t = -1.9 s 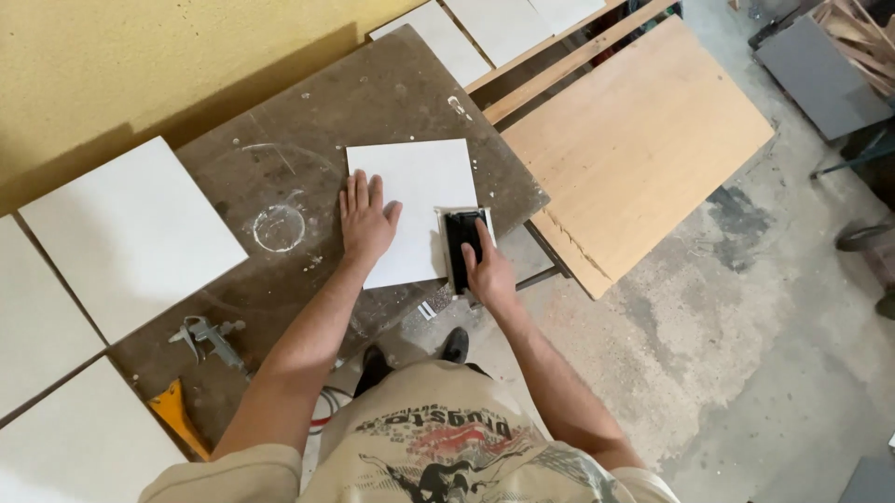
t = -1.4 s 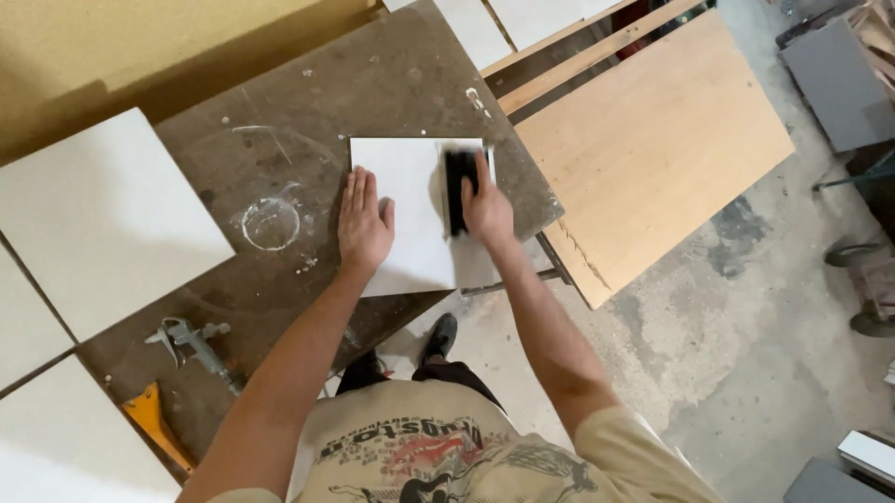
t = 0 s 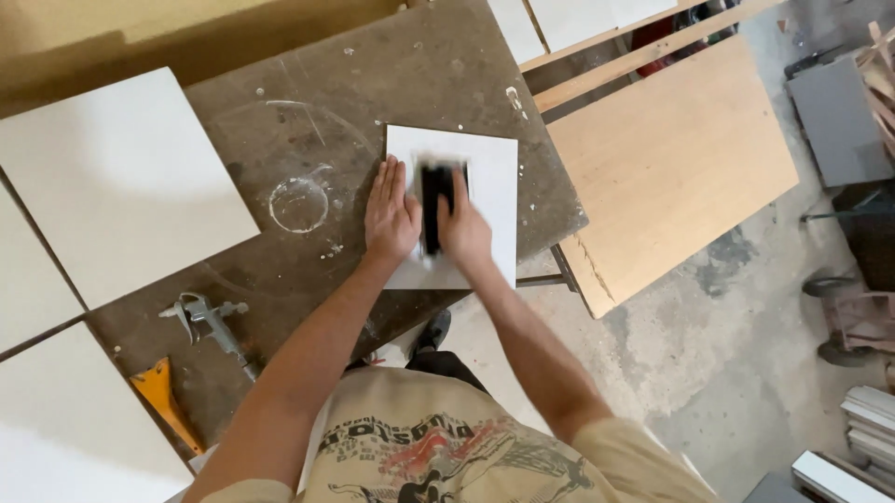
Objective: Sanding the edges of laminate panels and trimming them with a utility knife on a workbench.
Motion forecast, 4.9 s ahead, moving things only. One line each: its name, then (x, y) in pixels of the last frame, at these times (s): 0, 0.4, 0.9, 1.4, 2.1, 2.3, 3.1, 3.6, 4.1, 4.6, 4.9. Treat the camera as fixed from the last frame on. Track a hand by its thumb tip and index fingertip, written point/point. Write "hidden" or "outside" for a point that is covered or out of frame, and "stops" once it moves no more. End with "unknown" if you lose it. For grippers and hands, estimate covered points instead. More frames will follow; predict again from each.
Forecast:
black-handled hand sander: (443, 205) (434, 170) (444, 189) (459, 215) (489, 202) (498, 204) (511, 160) (506, 158) (441, 178) (456, 212) (475, 264)
right hand: (439, 201)/(456, 171) (434, 158)/(449, 129) (443, 180)/(457, 151) (458, 210)/(474, 180) (490, 193)/(506, 168) (499, 197)/(516, 170) (513, 147)/(528, 123) (506, 145)/(525, 123) (436, 170)/(450, 139) (456, 211)/(464, 177) (463, 271)/(457, 251)

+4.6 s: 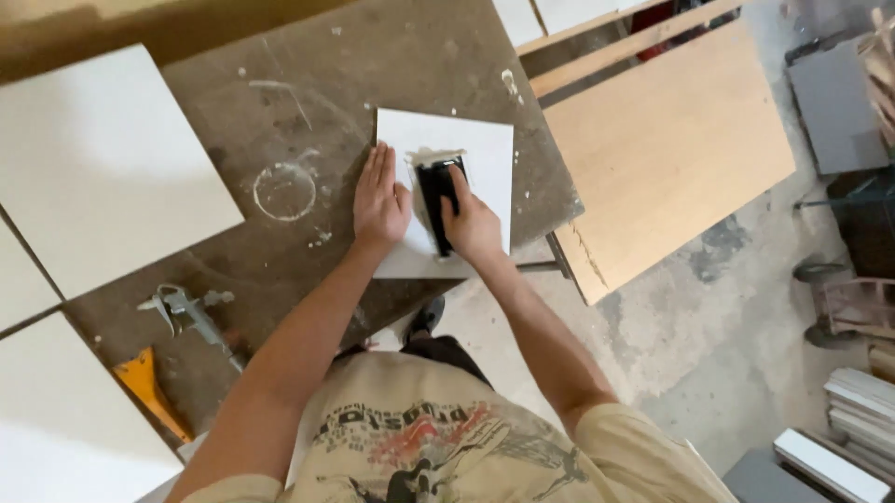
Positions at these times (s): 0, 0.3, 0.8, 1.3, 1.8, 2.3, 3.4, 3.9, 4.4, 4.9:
black-handled hand sander: (445, 203) (464, 256) (450, 275) (494, 269) (495, 245) (454, 259) (421, 216) (483, 167) (496, 242) (353, 316)
left hand: (395, 182)/(390, 151) (394, 183)/(391, 151) (393, 183)/(391, 151) (395, 185)/(390, 154) (394, 185)/(390, 154) (393, 187)/(389, 155) (390, 183)/(385, 150) (396, 187)/(393, 154) (394, 187)/(390, 154) (372, 163)/(371, 146)
right hand: (445, 200)/(452, 165) (452, 263)/(445, 243) (438, 283)/(422, 272) (485, 277)/(473, 260) (497, 239)/(508, 218) (455, 252)/(470, 227) (421, 200)/(438, 176) (482, 150)/(498, 130) (497, 229)/(512, 205) (345, 329)/(333, 297)

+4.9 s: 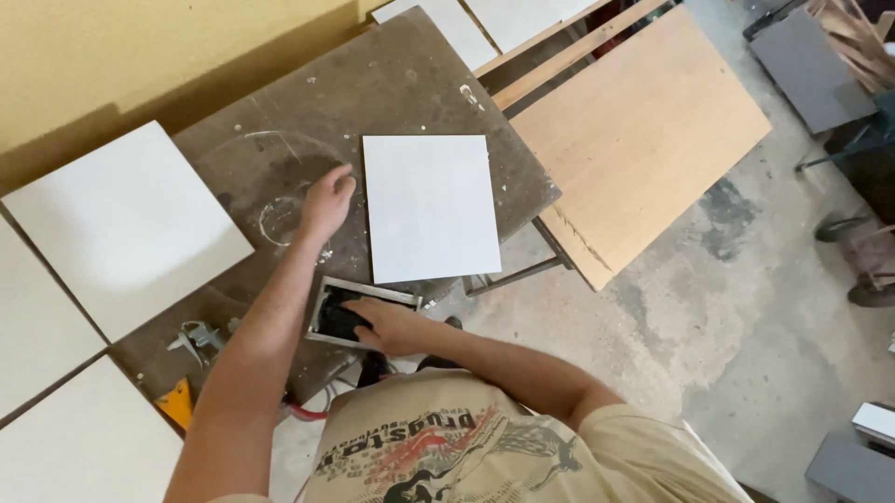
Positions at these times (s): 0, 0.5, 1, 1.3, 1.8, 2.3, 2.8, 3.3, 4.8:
white laminate panel: (431, 205) (429, 207) (480, 171) (459, 185) (439, 201) (443, 200) (433, 198) stops
black-handled hand sander: (362, 316) (353, 324) (353, 324) (353, 324) (353, 324) (363, 308) (460, 210) (458, 198) (473, 152)
left hand: (360, 180)/(358, 167) (431, 152)/(425, 127) (432, 147)/(407, 136) (443, 245)/(436, 252) (439, 260)/(443, 270) (348, 178)/(349, 167) (410, 187)/(399, 162) stops
right hand: (357, 329)/(343, 303) (461, 290)/(470, 285) (558, 162)/(569, 155) (431, 105)/(432, 92) (399, 145)/(393, 119) (357, 314)/(360, 277) (460, 201)/(472, 171) (460, 191)/(468, 163) (475, 141)/(485, 114)

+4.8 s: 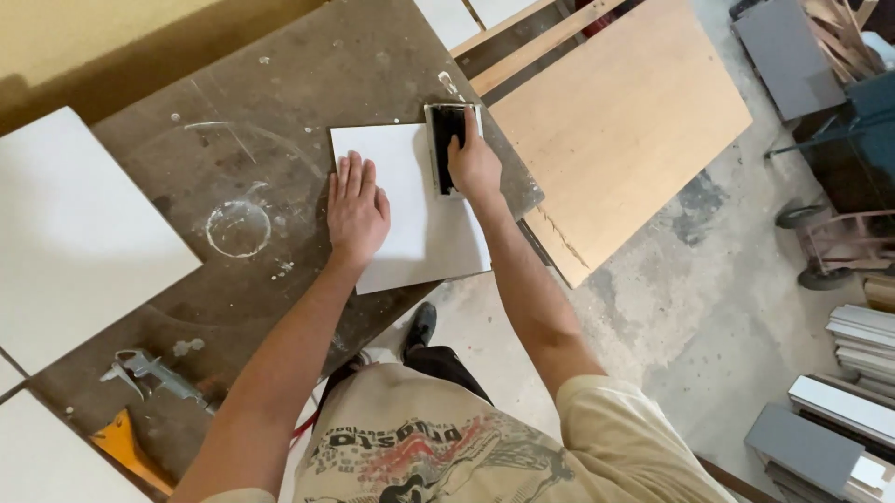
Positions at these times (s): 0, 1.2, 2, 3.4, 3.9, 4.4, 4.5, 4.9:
black-handled hand sander: (454, 149) (473, 256) (443, 203) (410, 139) (448, 131) (465, 148) (477, 220) (469, 152)
right hand: (457, 138)/(469, 108) (474, 252)/(486, 220) (445, 199)/(454, 167) (393, 134)/(386, 111) (433, 121)/(430, 97) (464, 131)/(468, 109) (474, 201)/(482, 180) (467, 131)/(478, 112)

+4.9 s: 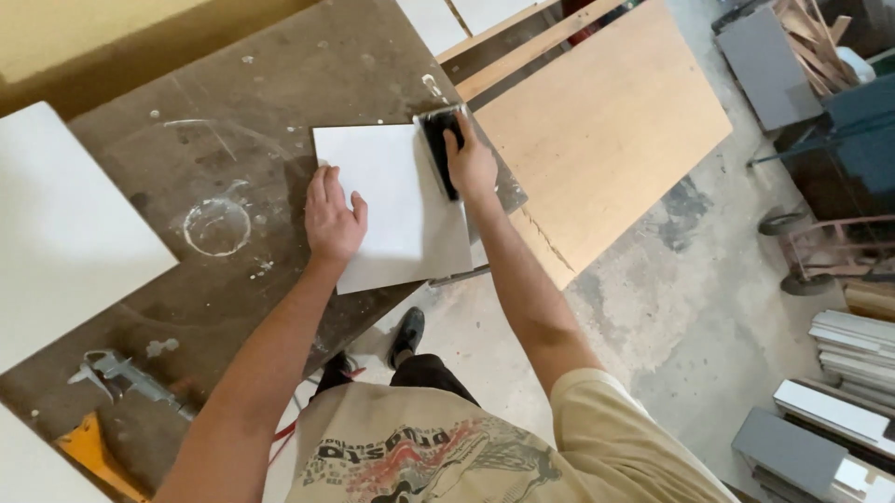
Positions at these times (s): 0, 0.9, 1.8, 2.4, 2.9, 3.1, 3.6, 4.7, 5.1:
black-handled hand sander: (449, 154) (447, 189) (405, 248) (285, 308) (256, 325) stops
grey air blow gun with red hose: (124, 376) (124, 376) (124, 376) (124, 376) (121, 375) (186, 375) (453, 337) (460, 296) (488, 290)
left hand: (353, 194)/(337, 170) (353, 191)/(336, 166) (308, 205)/(290, 180) (182, 373)/(169, 364) (179, 381)/(142, 379) (270, 407)/(247, 390) (392, 330)/(396, 323) (435, 300)/(451, 261) (462, 295)/(479, 270)
right hand: (446, 133)/(458, 115) (446, 172)/(455, 153) (399, 241)/(402, 215) (260, 311)/(263, 272) (110, 388)/(152, 334) (176, 410)/(154, 377) (442, 335)/(447, 314) (445, 290)/(455, 301) (477, 284)/(481, 300)

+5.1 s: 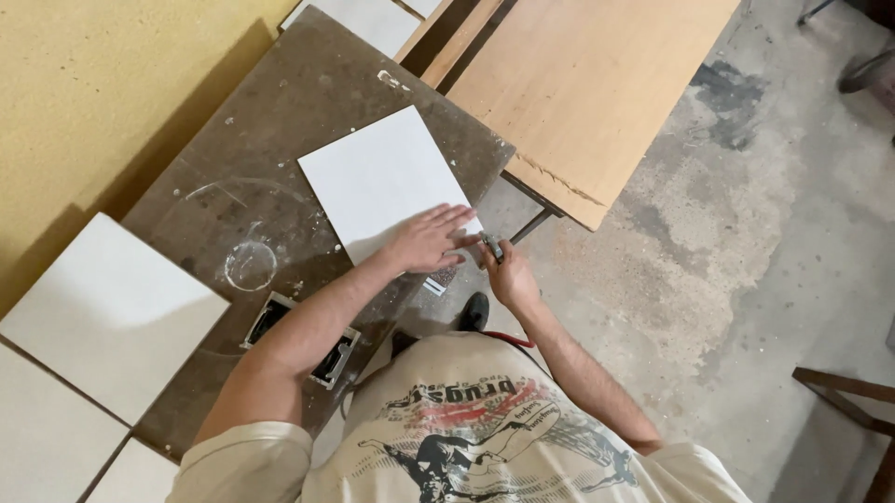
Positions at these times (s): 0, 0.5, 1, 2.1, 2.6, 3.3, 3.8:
white laminate panel: (390, 193) (364, 177) (365, 181) (362, 176) (338, 159) (335, 156) (332, 154)
grey air blow gun with red hose: (492, 247) (442, 245) (369, 210) (432, 149) (451, 179) (409, 179) (382, 213)
left hand: (466, 259)/(479, 231) (404, 225)/(386, 183) (369, 244)/(349, 200) (426, 131)/(400, 90) (399, 157)/(383, 116) (407, 122)/(373, 82) (343, 189)/(292, 169)
right hand: (480, 245)/(492, 259) (428, 250)/(444, 251) (355, 218)/(374, 218) (416, 152)/(435, 172) (430, 182)/(449, 187) (400, 180)/(415, 195) (367, 220)/(385, 218)

